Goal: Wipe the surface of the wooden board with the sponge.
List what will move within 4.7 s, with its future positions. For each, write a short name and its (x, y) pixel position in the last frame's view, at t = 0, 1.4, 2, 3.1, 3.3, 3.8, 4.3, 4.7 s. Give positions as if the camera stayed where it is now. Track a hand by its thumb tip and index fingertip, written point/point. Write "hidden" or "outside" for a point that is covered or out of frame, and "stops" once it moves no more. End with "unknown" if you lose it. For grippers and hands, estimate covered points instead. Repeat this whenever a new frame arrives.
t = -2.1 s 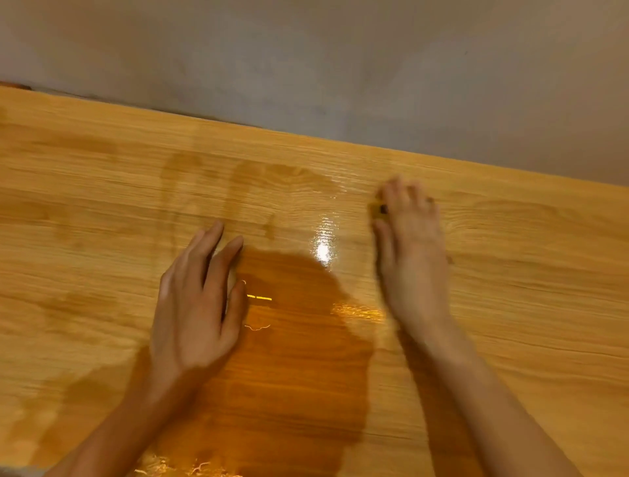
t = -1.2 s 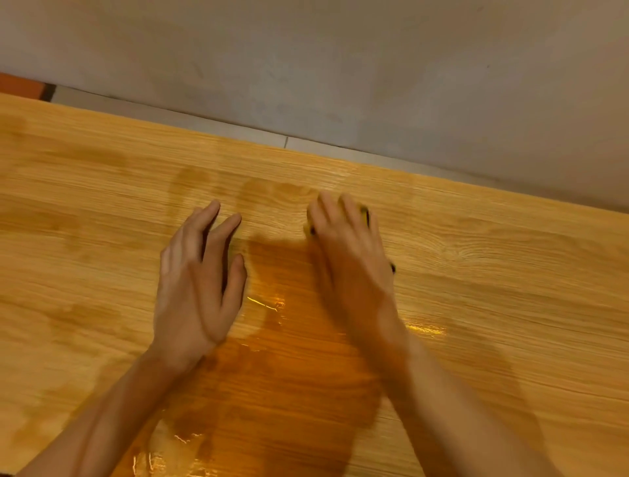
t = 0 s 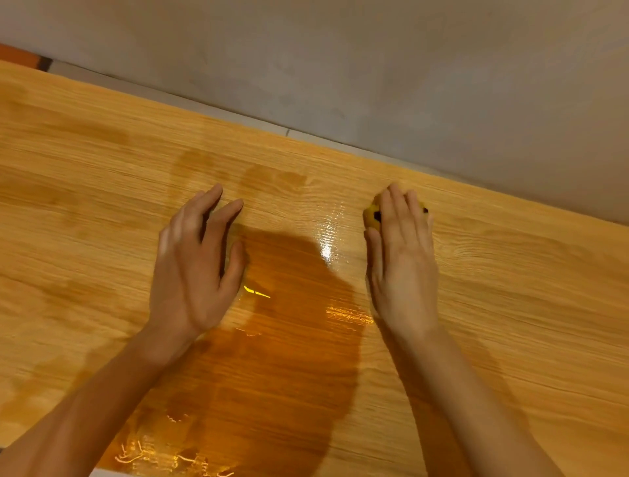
yellow sponge with black trim: (397, 224) (264, 125) (190, 109) (278, 147) (228, 244) (288, 208) (367, 225) (355, 280)
left hand: (234, 239)/(232, 200) (236, 241)/(225, 198) (131, 225)/(117, 184) (130, 223)/(111, 181) (132, 225)/(112, 183) stops
right hand: (378, 227)/(390, 191) (247, 113)/(259, 129) (167, 93)/(172, 101) (257, 141)/(278, 114) (204, 252)/(212, 212) (268, 207)/(286, 171) (351, 222)/(383, 197) (334, 276)/(362, 244)

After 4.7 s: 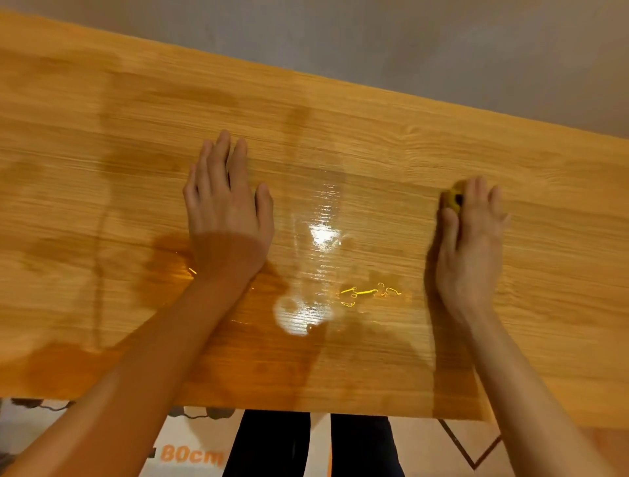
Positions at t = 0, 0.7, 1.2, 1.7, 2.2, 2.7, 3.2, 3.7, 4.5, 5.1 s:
yellow sponge with black trim: (473, 210) (337, 253) (332, 278) (333, 290) (300, 313) (298, 326) (314, 341) (359, 373) (393, 402) (310, 395)
left hand: (255, 181)/(232, 142) (255, 181)/(232, 140) (254, 179)/(232, 139) (228, 295)/(210, 249) (227, 294)/(210, 253) (229, 294)/(211, 251) (227, 293)/(214, 251) (229, 293)/(214, 252) (192, 315)/(193, 270) (174, 319)/(181, 277)
right hand: (453, 209)/(472, 178) (317, 262)/(330, 218) (315, 286)/(314, 245) (307, 297)/(314, 252) (277, 326)/(266, 280) (278, 339)/(268, 294) (293, 351)/(301, 305) (338, 378)/(345, 335) (370, 409)/(395, 375) (295, 380)/(313, 397)

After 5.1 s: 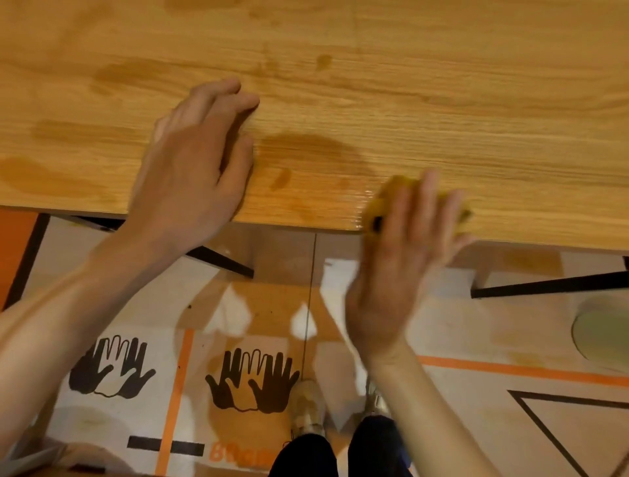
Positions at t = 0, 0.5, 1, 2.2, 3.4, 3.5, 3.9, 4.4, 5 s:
yellow sponge with black trim: (415, 211) (466, 221) (272, 177) (242, 181) (378, 78) (415, 70) (386, 45) (354, 26) (389, 5)
left hand: (244, 130)/(249, 94) (238, 130)/(246, 97) (147, 126)/(149, 93) (142, 123)/(152, 93) (175, 81)/(173, 56) (173, 73)/(174, 50) (174, 67)/(174, 48) (173, 70)/(174, 53) (176, 81)/(178, 48)
right hand: (386, 221)/(427, 179) (443, 246)/(461, 189) (254, 198)/(234, 142) (239, 218)/(206, 168) (364, 104)/(340, 69) (390, 95)/(377, 56) (361, 68)/(351, 29) (330, 39)/(325, 6) (363, 5)/outside

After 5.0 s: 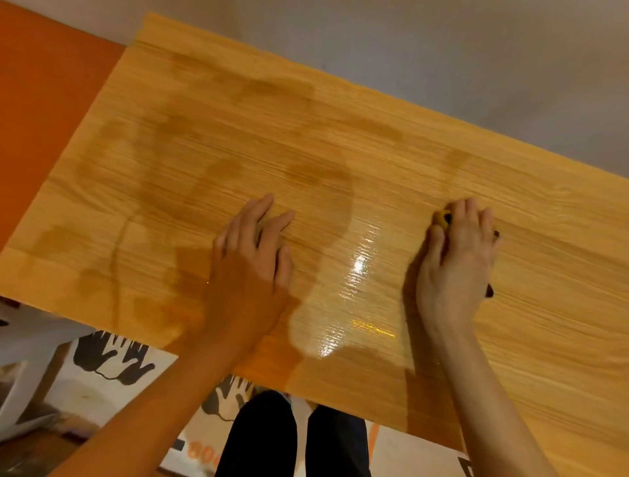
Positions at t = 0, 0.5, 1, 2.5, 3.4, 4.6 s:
yellow sponge with black trim: (468, 235) (465, 202) (435, 181) (410, 109) (453, 104) (380, 83)
left hand: (281, 248)/(287, 214) (284, 153)/(286, 126) (284, 151)/(287, 125) (295, 118)/(295, 90) (293, 116)/(294, 94) (204, 111)/(192, 82)
right hand: (447, 230)/(464, 205) (441, 193)/(465, 170) (415, 169)/(439, 148) (392, 94)/(404, 78) (434, 84)/(441, 122) (360, 70)/(369, 99)

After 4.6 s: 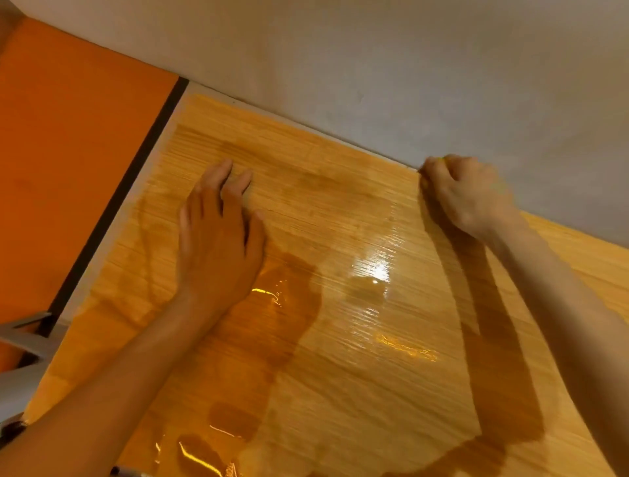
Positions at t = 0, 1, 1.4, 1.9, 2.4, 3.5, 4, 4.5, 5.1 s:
yellow sponge with black trim: (452, 175) (303, 234) (315, 242) (401, 181) (412, 198) (458, 344) (277, 300) (298, 339) (447, 397)
left hand: (254, 211)/(240, 176) (254, 208)/(241, 172) (254, 209)/(241, 171) (255, 209)/(242, 173) (253, 209)/(241, 173) (251, 213)/(244, 175) (230, 304)/(229, 258) stops
right hand: (429, 161)/(435, 188) (279, 251)/(283, 210) (291, 251)/(306, 208) (380, 180)/(400, 149) (383, 197)/(401, 164) (424, 342)/(444, 302) (245, 307)/(262, 262) (274, 347)/(290, 300) (420, 405)/(446, 362)

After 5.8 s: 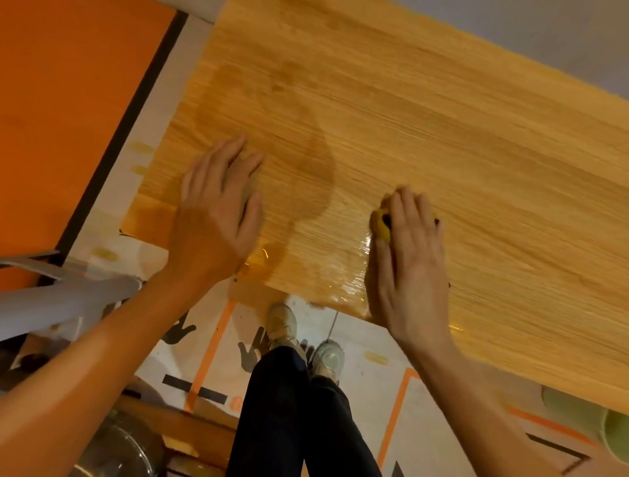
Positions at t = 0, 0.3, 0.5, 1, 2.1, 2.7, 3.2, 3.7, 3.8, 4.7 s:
yellow sponge with black trim: (407, 228) (438, 196) (397, 290) (354, 302) (357, 300) (300, 277) (242, 254) (229, 250) (219, 231) (240, 192)
left hand: (255, 191)/(254, 155) (256, 190)/(255, 153) (255, 189)/(255, 153) (254, 187)/(253, 151) (250, 184)/(251, 146) (248, 184)/(252, 144) (178, 180)/(200, 155) (175, 185)/(201, 159) (176, 184)/(202, 159) (173, 191)/(204, 157)
right hand: (386, 235)/(399, 192) (417, 200)/(428, 162) (378, 304)/(388, 262) (331, 317)/(334, 273) (325, 291)/(354, 270) (297, 277)/(292, 250) (219, 268)/(228, 221) (214, 263)/(216, 218) (204, 246)/(203, 200) (221, 207)/(214, 165)

